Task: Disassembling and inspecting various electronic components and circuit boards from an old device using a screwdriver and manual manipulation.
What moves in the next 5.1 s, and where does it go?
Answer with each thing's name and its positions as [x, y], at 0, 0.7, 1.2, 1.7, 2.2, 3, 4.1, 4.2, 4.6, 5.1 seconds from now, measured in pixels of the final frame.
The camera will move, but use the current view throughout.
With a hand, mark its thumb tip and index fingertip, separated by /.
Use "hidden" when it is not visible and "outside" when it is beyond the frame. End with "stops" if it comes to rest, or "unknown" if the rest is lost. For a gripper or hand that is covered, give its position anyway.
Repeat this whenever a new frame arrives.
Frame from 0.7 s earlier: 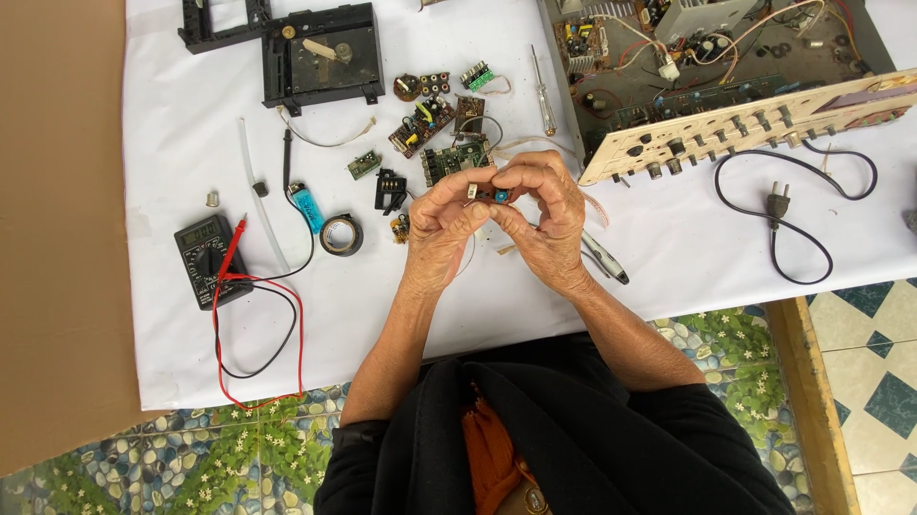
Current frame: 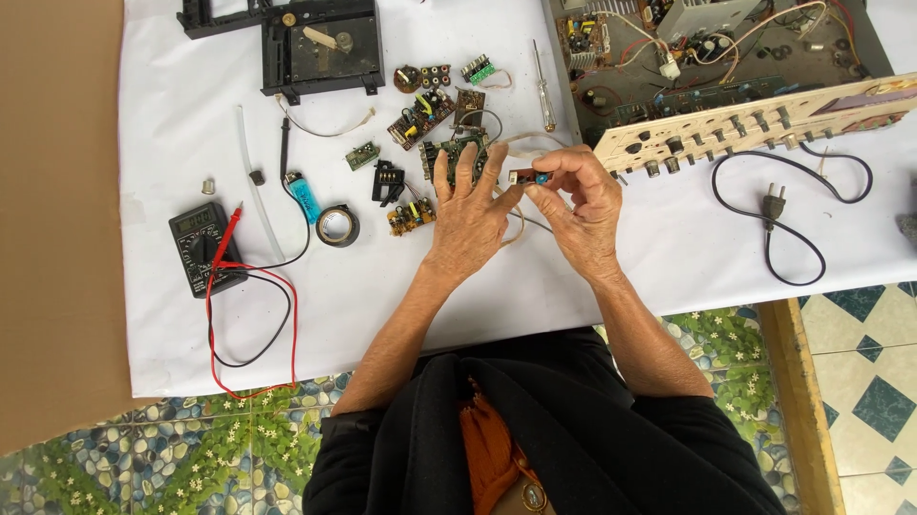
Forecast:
left hand: [501, 204]/[513, 189] [476, 212]/[472, 205] [462, 208]/[478, 203] [462, 207]/[472, 206] [460, 195]/[462, 187] stops
right hand: [527, 183]/[539, 161] [530, 180]/[521, 167] [516, 192]/[507, 168] [494, 173]/[484, 166] [485, 181]/[481, 178] stops

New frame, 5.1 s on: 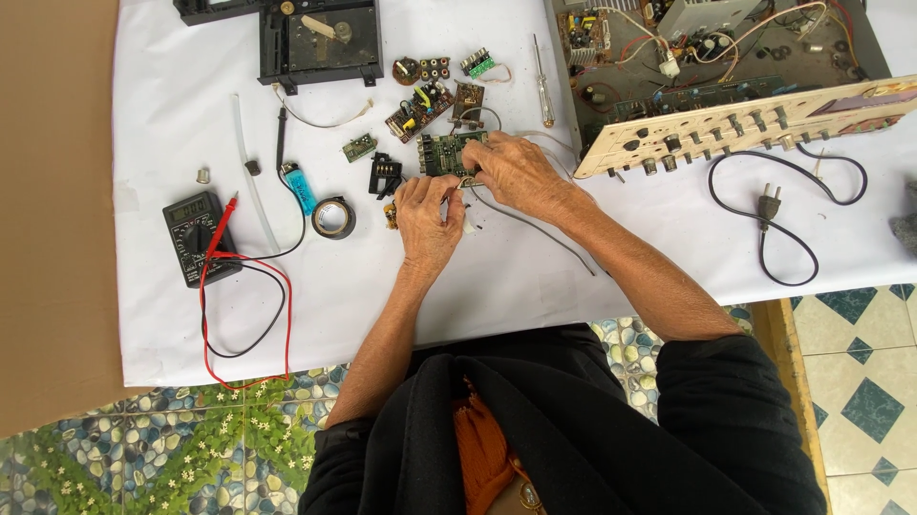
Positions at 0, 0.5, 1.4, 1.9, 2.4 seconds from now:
right hand: [480, 177]/[478, 168] [482, 177]/[481, 166] [480, 175]/[476, 164] [482, 172]/[479, 164] [488, 160]/[483, 147]

